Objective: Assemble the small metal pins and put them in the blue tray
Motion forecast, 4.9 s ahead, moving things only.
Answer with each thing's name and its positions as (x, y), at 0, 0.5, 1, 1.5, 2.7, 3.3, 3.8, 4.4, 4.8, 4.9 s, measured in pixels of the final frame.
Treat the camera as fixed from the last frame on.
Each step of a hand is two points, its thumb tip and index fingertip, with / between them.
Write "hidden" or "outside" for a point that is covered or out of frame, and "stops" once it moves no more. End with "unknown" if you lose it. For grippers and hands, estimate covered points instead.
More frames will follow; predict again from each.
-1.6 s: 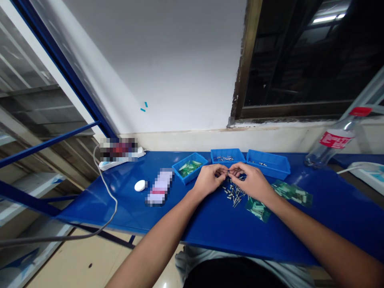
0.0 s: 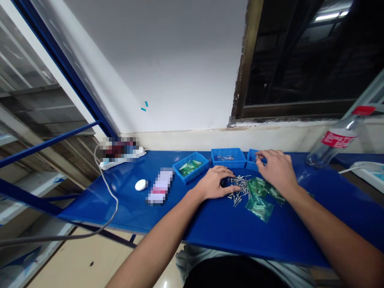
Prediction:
green plastic bag of pins: (304, 197) (304, 197) (304, 197) (304, 197) (304, 197) (304, 197) (304, 197) (299, 196) (296, 195) (291, 195)
small metal pin: hidden hidden (229, 176) (230, 172) (230, 173) (235, 161) hidden hidden hidden hidden
left hand: (240, 191)/(237, 178) (233, 184)/(236, 182) (229, 177)/(232, 174) (229, 173)/(231, 169) (227, 176)/(229, 174) (232, 177)/(232, 171) (241, 202)/(243, 183) (242, 192)/(242, 183) (270, 238)/(278, 218) (268, 233)/(273, 216)
right hand: (258, 160)/(255, 157) (249, 162)/(250, 163) (241, 167)/(239, 168) (233, 174)/(232, 174) (232, 174)/(232, 173) (239, 169)/(236, 164) (248, 162)/(247, 158) (249, 178)/(247, 179) (292, 200)/(278, 189) (291, 203)/(277, 189)

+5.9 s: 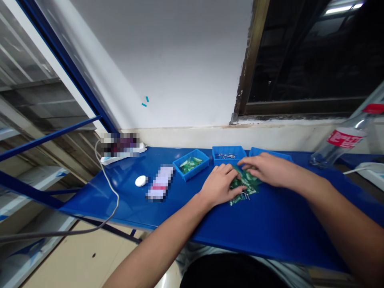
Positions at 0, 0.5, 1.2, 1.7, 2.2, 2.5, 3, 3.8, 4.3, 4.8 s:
green plastic bag of pins: (238, 174) (235, 164) (232, 165) (235, 163) (231, 163) (231, 165) (229, 162) (200, 154) (197, 156) (196, 159)
green plastic bag of pins: (250, 179) (240, 180) (240, 180) (240, 180) (240, 180) (240, 180) (240, 180) (240, 180) (239, 175) (235, 174)
left hand: (248, 189)/(239, 180) (241, 169)/(235, 151) (235, 169)/(231, 159) (234, 166)/(231, 162) (231, 166)/(230, 158) (233, 166)/(228, 155) (233, 167)/(233, 160) (200, 156)/(205, 152) (207, 156)/(203, 161) (231, 171)/(233, 166)
right hand: (249, 171)/(238, 168) (243, 161)/(242, 153) (239, 168)/(239, 164) (240, 165)/(243, 163) (237, 167)/(237, 159) (237, 167)/(236, 165) (235, 170)/(234, 165) (236, 169)/(234, 167) (234, 177)/(232, 173) (237, 173)/(233, 173)

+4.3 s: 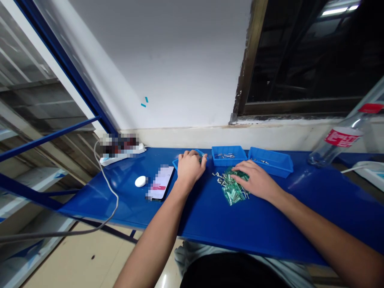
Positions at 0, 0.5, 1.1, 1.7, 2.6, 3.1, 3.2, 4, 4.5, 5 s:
green plastic bag of pins: (239, 174) (235, 173) (231, 162) (233, 165) (234, 163) (233, 162) (233, 162) (240, 161) (228, 163) (230, 167)
left hand: (207, 156)/(202, 161) (231, 171)/(233, 166) (231, 167)/(229, 155) (233, 170)/(230, 156) (226, 166)/(232, 162) (232, 167)/(229, 160) (232, 168)/(230, 160) (239, 177)/(236, 161) (229, 166)/(230, 161) (230, 167)/(231, 162)
right hand: (233, 176)/(231, 173) (236, 172)/(233, 173) (238, 166)/(238, 161) (236, 170)/(236, 164) (241, 160)/(236, 156) (238, 167)/(237, 165) (238, 168)/(236, 165) (238, 164)/(241, 161) (238, 164)/(238, 158) (236, 168)/(236, 162)

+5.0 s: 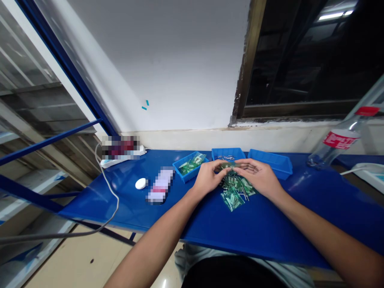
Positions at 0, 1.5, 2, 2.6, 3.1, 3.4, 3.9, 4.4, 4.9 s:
green plastic bag of pins: (230, 169) (237, 184) stops
left hand: (230, 170)/(231, 164) (233, 173)/(233, 170) (228, 169)/(230, 169) (229, 174)/(231, 171) (226, 178)/(230, 176) (225, 178)/(230, 177) (231, 177)/(232, 175) (229, 170)/(230, 165) (232, 169)/(230, 167)
right hand: (236, 170)/(236, 164) (232, 184)/(228, 184) (235, 177)/(231, 176) (240, 174)/(234, 174) (236, 175)/(233, 175) (235, 175)/(232, 176) (236, 174)/(233, 173) (238, 170)/(236, 170) (235, 174)/(232, 175)

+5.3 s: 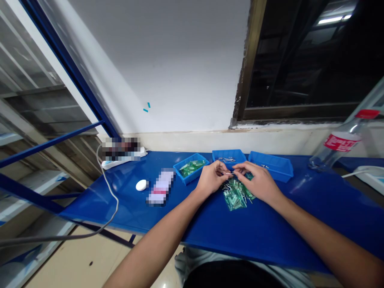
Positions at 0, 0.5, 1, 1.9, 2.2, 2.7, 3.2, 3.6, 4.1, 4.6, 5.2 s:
small metal pin: (232, 173) (234, 171) (232, 172) (233, 171) (232, 171) (241, 160) hidden hidden hidden hidden hidden
left hand: (233, 177)/(226, 172) (234, 176)/(230, 168) (235, 177)/(232, 164) (230, 171)/(228, 160) (231, 170)/(229, 162) (229, 180)/(232, 177) (228, 181)/(233, 179) (228, 179)/(233, 176) (230, 173)/(234, 172) (230, 173)/(236, 171) (233, 172)/(233, 166)
right hand: (237, 173)/(234, 169) (238, 179)/(233, 167) (236, 175)/(231, 173) (237, 172)/(235, 175) (235, 174)/(232, 176) (241, 162)/(240, 170) (237, 177)/(234, 179) (242, 175)/(235, 171) (236, 174)/(235, 174) (238, 174)/(235, 168) (237, 171)/(235, 171)

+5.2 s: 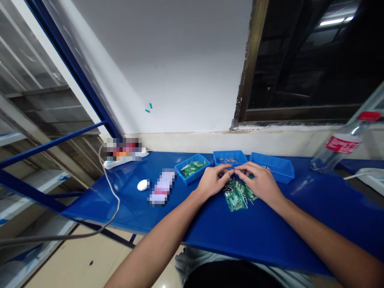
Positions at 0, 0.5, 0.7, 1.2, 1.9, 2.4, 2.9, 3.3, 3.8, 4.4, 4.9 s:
left hand: (234, 173)/(234, 167) (230, 172)/(231, 170) (229, 174)/(228, 173) (233, 174)/(229, 170) (235, 174)/(229, 159) (232, 177)/(226, 165) (233, 173)/(226, 163) (229, 170)/(228, 166) (229, 172)/(231, 171) (231, 175)/(233, 175) (231, 176)/(233, 177)
right hand: (238, 172)/(236, 171) (236, 176)/(233, 173) (236, 174)/(233, 172) (237, 175)/(235, 174) (237, 175)/(234, 173) (235, 175)/(233, 174) (235, 174)/(233, 176) (239, 166)/(239, 171) (237, 177)/(230, 177) (240, 177)/(235, 177) (242, 177)/(235, 177)

